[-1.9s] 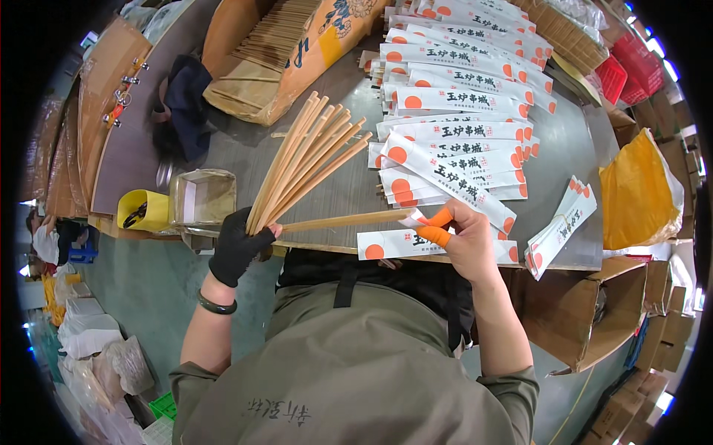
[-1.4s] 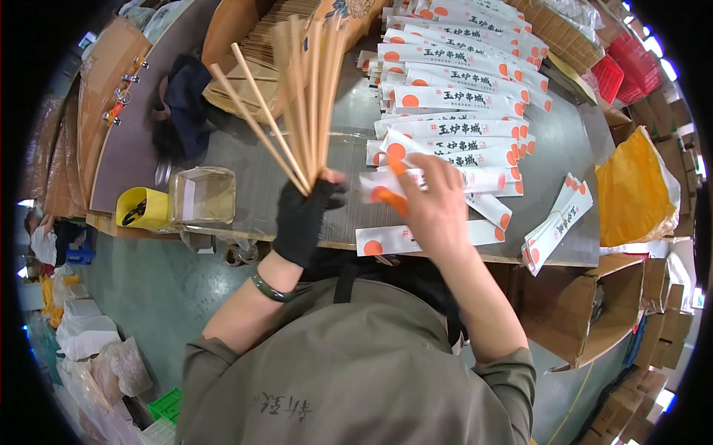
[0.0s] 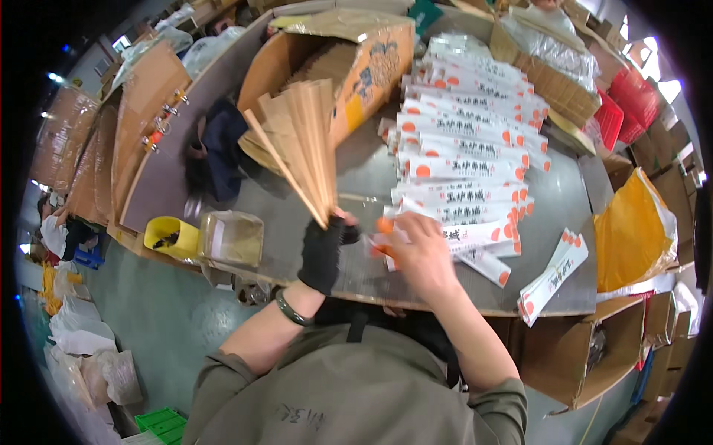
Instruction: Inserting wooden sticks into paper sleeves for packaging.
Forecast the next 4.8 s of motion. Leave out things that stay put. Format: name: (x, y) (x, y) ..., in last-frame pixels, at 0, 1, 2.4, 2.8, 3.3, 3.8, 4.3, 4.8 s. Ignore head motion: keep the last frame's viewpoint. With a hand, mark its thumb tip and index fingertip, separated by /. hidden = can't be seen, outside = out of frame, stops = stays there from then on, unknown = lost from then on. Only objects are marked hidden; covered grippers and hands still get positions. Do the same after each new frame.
stack of empty paper sleeves: (554, 276) (538, 263) (441, 270) (484, 314) (469, 248) (464, 233) (428, 201) (440, 266)
pile of filled paper sleeves: (466, 150) (479, 137) (467, 138) stops
yellow rubber band: hidden hidden (447, 278) (525, 280) hidden hidden hidden hidden
left hand: (336, 211)/(348, 219) (453, 228)/(472, 203) (447, 246)/(456, 254) (479, 346)/(489, 315) (461, 273)/(461, 235) (452, 267)/(441, 236) (443, 185)/(434, 161) (432, 265)/(460, 232)
right hand: (393, 255)/(389, 236) (532, 263)/(554, 264) (467, 291)/(471, 265) (551, 284)/(564, 275) (511, 354)/(514, 347) (456, 285)/(515, 206) (382, 336)/(393, 304) (447, 294)/(414, 310)

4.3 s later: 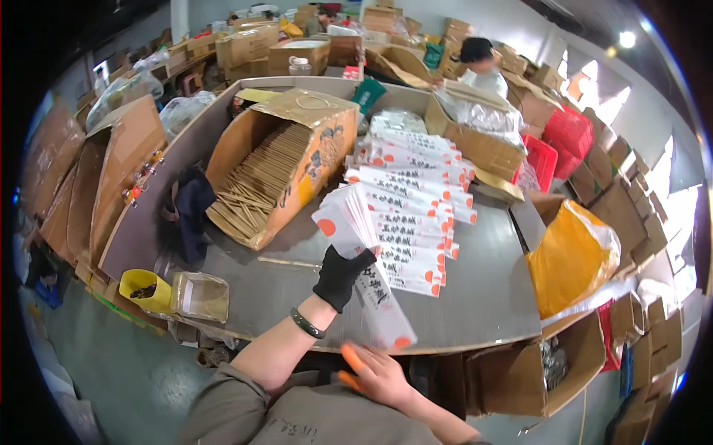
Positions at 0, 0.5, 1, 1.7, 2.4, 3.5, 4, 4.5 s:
bundle of wooden chopsticks: hidden hidden hidden hidden hidden hidden (271, 180) (340, 233)
stack of empty paper sleeves: (365, 265) (379, 312) (388, 323) (395, 311) (376, 299) (402, 318) stops
left hand: (378, 251)/(370, 232) (372, 312)/(395, 286) (342, 329)/(347, 298) (344, 325)/(335, 299) (367, 326)/(363, 309) (283, 181)/(246, 179) (250, 175)/(251, 181) (332, 290)/(319, 250)
right hand: (340, 380)/(346, 351) (390, 336)/(364, 351) (393, 342)/(402, 308) (420, 328)/(443, 289) (386, 292)/(377, 232) (447, 309)/(456, 293) (422, 297)/(431, 280) (307, 251)/(338, 221)

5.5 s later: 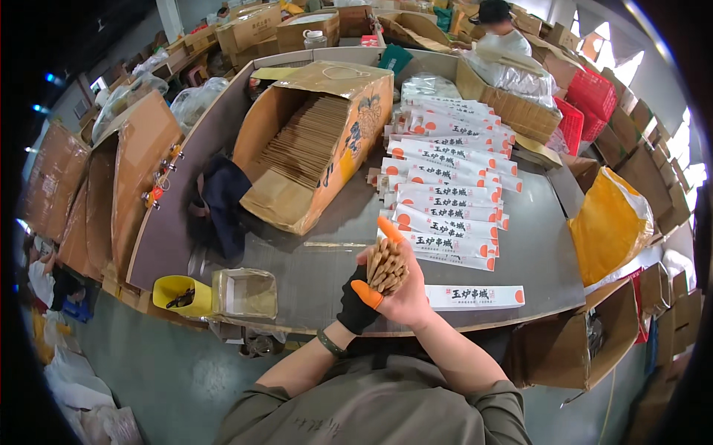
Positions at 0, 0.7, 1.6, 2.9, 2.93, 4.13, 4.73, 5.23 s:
bundle of wooden chopsticks: (385, 268) (373, 238) (333, 253) (353, 271) (355, 278) (341, 249) (393, 206) (346, 235)
white printed paper sleeve: hidden hidden (463, 296) (479, 294) (479, 292) hidden hidden hidden
white printed paper sleeve: hidden hidden hidden hidden hidden (470, 290) (459, 281) (450, 274)
left hand: (396, 284)/(388, 259) (391, 298)/(396, 287) (375, 300)/(372, 290) (326, 298)/(321, 285) (327, 297)/(323, 284) (338, 297)/(328, 287) (405, 266)/(400, 263) (354, 283)/(349, 284)
right hand: (358, 288)/(382, 227) (372, 254)/(392, 218) (431, 316)/(430, 300) (438, 299)/(449, 297) (438, 300)/(447, 297) (439, 289)/(452, 292) (432, 293)/(434, 280) (439, 316)/(437, 295)

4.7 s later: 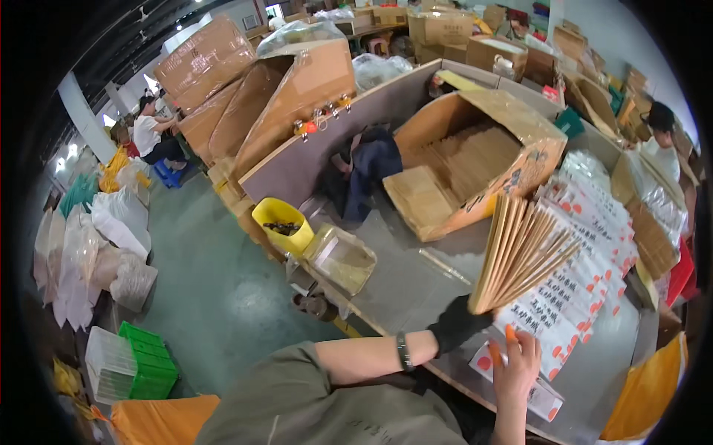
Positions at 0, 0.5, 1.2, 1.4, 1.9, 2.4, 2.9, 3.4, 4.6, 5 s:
bundle of wooden chopsticks: (514, 256) (460, 257) (449, 267) (448, 275) (475, 268) (457, 261) (476, 264) (455, 253) (474, 260) (454, 256)
white printed paper sleeve: hidden (518, 374) (523, 378) (531, 380) (540, 352) stops
white printed paper sleeve: hidden hidden hidden hidden (518, 375) (524, 375) (516, 370) (529, 325) (529, 325) hidden
white printed paper sleeve: hidden hidden hidden hidden hidden hidden hidden (519, 376) (556, 342) (556, 342)
left hand: (492, 316)/(489, 310) (441, 303)/(435, 301) (423, 313)/(421, 300) (413, 312)/(413, 295) (452, 312)/(450, 302) (433, 302)/(427, 286) (446, 313)/(447, 302) (438, 298)/(435, 290) (450, 308)/(445, 303) (432, 301)/(429, 295)
right hand: (497, 353)/(507, 342) (487, 377)/(500, 358) (498, 366)/(506, 370) (502, 365)/(511, 370) (490, 373)/(497, 356) (497, 364)/(502, 364) (488, 360)/(492, 347) (484, 375)/(489, 367) (487, 374)/(495, 354) (492, 367)/(500, 366)

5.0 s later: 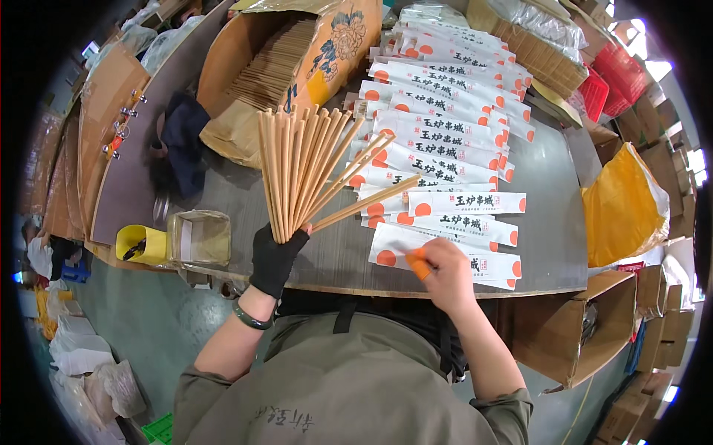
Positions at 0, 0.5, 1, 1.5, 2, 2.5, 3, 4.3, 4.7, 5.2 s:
bundle of wooden chopsticks: (301, 169) (301, 193) (301, 188) (301, 189) (324, 157) (308, 172) (285, 179) (313, 179) (312, 200) (317, 206)
white printed paper sleeve: (459, 261) (465, 253) (469, 256) (464, 253) (425, 239) (436, 187) (436, 187) hidden hidden hidden
white printed paper sleeve: hidden hidden hidden hidden hidden (447, 268) (461, 260) (429, 222) stops
left hand: (303, 228)/(301, 223) (283, 241)/(275, 225) (285, 245)/(279, 227) (285, 250)/(275, 229) (350, 235)/(355, 228) (315, 230)/(310, 223) (286, 239)/(281, 227) (307, 232)/(300, 222) (294, 246)/(284, 231) (292, 241)/(282, 223)
right hand: (412, 261)/(420, 256) (421, 256)/(432, 254) (425, 259)/(436, 252) (422, 261)/(433, 256) (388, 261)/(386, 246) (411, 274)/(411, 267) (410, 264)/(420, 260) (420, 262)/(427, 256) (426, 251)/(436, 249) (429, 260)/(431, 249)

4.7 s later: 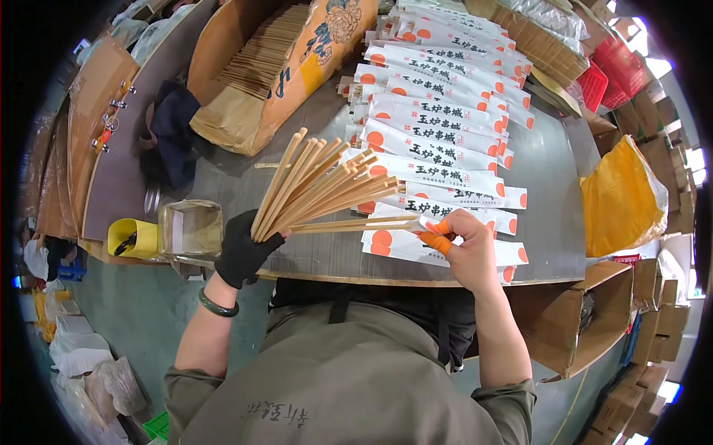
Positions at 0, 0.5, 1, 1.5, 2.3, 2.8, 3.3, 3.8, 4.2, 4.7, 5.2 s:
bundle of wooden chopsticks: (305, 187) (311, 193) (306, 131) (294, 153) (305, 180) (315, 128) (305, 165) (298, 138) (312, 149) (300, 171) (314, 127)
white printed paper sleeve: (470, 241) (469, 245) (452, 206) (452, 206) (452, 206) hidden hidden hidden hidden hidden hidden
white printed paper sleeve: hidden hidden hidden (443, 249) (468, 238) (449, 179) stops
white printed paper sleeve: hidden hidden hidden hidden hidden hidden (461, 245) (411, 234) (431, 192) (431, 192) hidden
white printed paper sleeve: hidden hidden hidden hidden hidden hidden hidden hidden (442, 245) (465, 236) (403, 206)
left hand: (287, 235)/(277, 219) (285, 230)/(275, 211) (322, 195)/(323, 195) (297, 207)/(294, 204) (289, 238)/(288, 231) (331, 192)/(328, 186) (301, 221)/(294, 212) (330, 214)/(331, 210) (307, 199)/(302, 196) (296, 227)/(289, 221) (333, 206)/(335, 196)
right hand: (424, 238)/(434, 236) (426, 248)/(428, 237) (410, 247)/(408, 223) (406, 260)/(408, 253) (420, 237)/(432, 237) (402, 237)/(404, 211) (416, 242)/(425, 241) (395, 237)/(396, 226) (410, 260)/(404, 247) (423, 233)/(437, 234) (376, 224)/(380, 210)

